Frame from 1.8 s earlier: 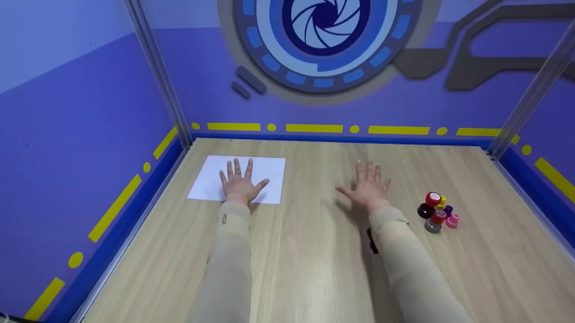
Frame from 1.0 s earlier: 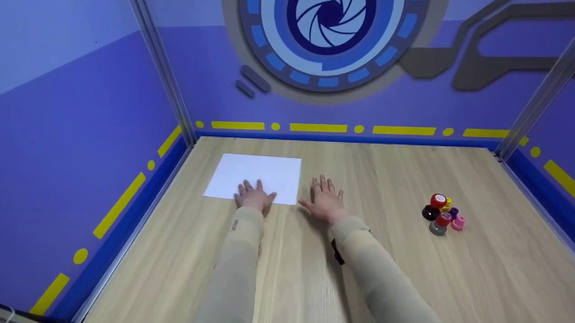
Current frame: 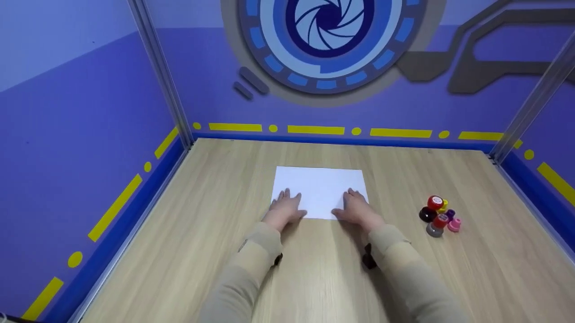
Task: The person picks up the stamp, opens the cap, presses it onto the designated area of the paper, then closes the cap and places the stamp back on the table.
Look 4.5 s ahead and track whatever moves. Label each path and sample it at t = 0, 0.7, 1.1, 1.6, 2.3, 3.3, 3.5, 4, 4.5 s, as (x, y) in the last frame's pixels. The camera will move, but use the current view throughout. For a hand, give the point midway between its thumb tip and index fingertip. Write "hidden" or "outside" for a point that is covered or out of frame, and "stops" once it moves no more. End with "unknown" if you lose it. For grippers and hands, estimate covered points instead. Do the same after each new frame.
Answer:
white sheet of paper: (320, 192) (331, 206) (332, 215) stops
red and gray stamp: (438, 224) (438, 224) (438, 224) (438, 224) hidden (437, 223) (439, 223) (439, 224) (428, 214)
gray stamp cap: (434, 233) (434, 233) (434, 233) (434, 233) hidden (432, 232) (433, 232) (433, 233) (422, 223)
left hand: (306, 204) (310, 222) (311, 228) (311, 228) unknown
right hand: (342, 204) (355, 222) (359, 231) (360, 235) (403, 207) (437, 220) (438, 222) (440, 223) (429, 212)

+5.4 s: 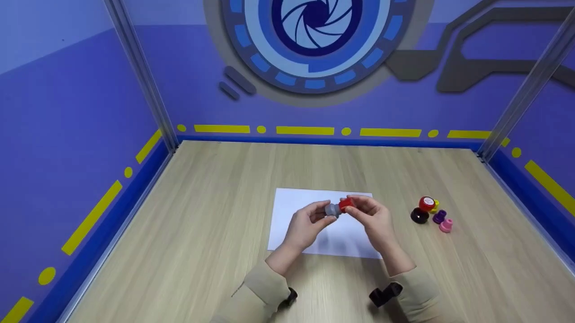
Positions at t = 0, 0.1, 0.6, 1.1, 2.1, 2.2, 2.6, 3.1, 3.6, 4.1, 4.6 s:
red and gray stamp: (342, 206) (341, 206) (341, 208) (351, 202) (331, 196) stops
gray stamp cap: (330, 210) (329, 209) (328, 211) (324, 209) (312, 204) stops
left hand: (337, 213) (337, 213) (336, 215) (331, 214) (319, 208) (319, 208) stops
right hand: (350, 206) (348, 206) (347, 206) (358, 202) (333, 196) (331, 198) stops

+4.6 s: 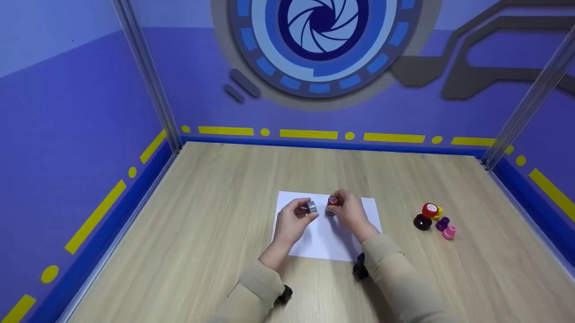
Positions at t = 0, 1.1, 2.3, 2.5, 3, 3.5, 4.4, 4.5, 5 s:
red and gray stamp: (332, 205) (341, 192) (331, 208) (331, 208) (334, 206) (357, 194) (480, 216) (476, 221) (473, 226)
gray stamp cap: (312, 206) (311, 206) (318, 210) (319, 210) (321, 209) (346, 198) (469, 222) (466, 226) (464, 233)
left hand: (317, 210) (317, 209) (325, 213) (326, 213) (326, 212) (312, 227) (309, 234) (309, 234) unknown
right hand: (333, 206) (345, 192) (336, 208) (335, 209) (340, 206) (365, 194) (485, 210) (482, 214) (480, 220)

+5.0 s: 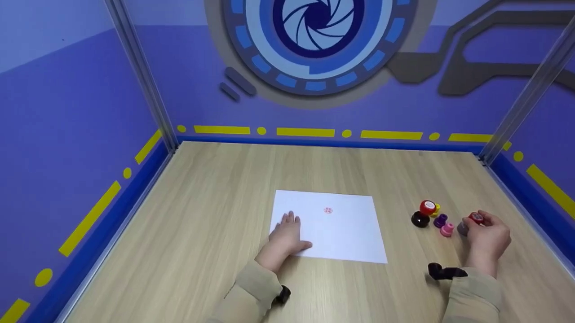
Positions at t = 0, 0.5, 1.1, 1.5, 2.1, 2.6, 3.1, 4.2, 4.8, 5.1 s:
black stamp with red knob: (424, 213) (424, 213) (424, 212) (424, 212) (418, 204) (383, 194) (337, 201) (354, 193) (363, 197) (362, 203)
right hand: (478, 217) (473, 199) (430, 203) (425, 207) (423, 198) (391, 189) (348, 197) (365, 191) (369, 194) (364, 201)

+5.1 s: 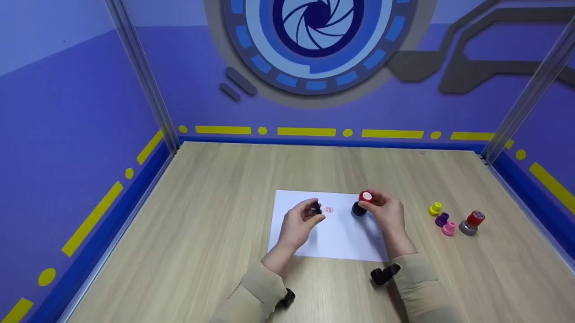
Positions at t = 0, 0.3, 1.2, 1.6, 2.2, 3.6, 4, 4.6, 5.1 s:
right hand: (365, 200) (363, 202) (362, 205) (362, 205) (362, 205) (363, 206) (362, 206) (363, 205) (372, 189)

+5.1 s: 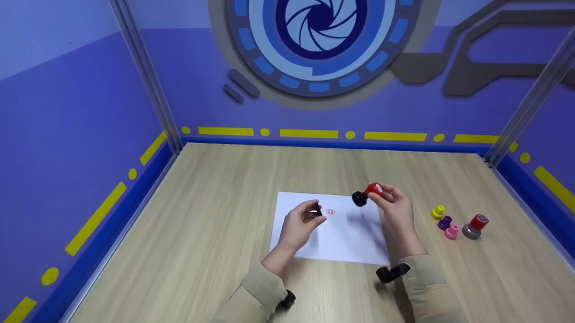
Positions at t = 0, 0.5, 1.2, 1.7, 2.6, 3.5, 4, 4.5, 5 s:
black stamp with red knob: (367, 194) (362, 192) (364, 206) (363, 207) (363, 208) (363, 208) (371, 188) (348, 196) (335, 203)
right hand: (374, 191) (373, 190) (367, 202) (365, 203) (365, 204) (366, 205) (378, 186) (360, 193) (346, 201)

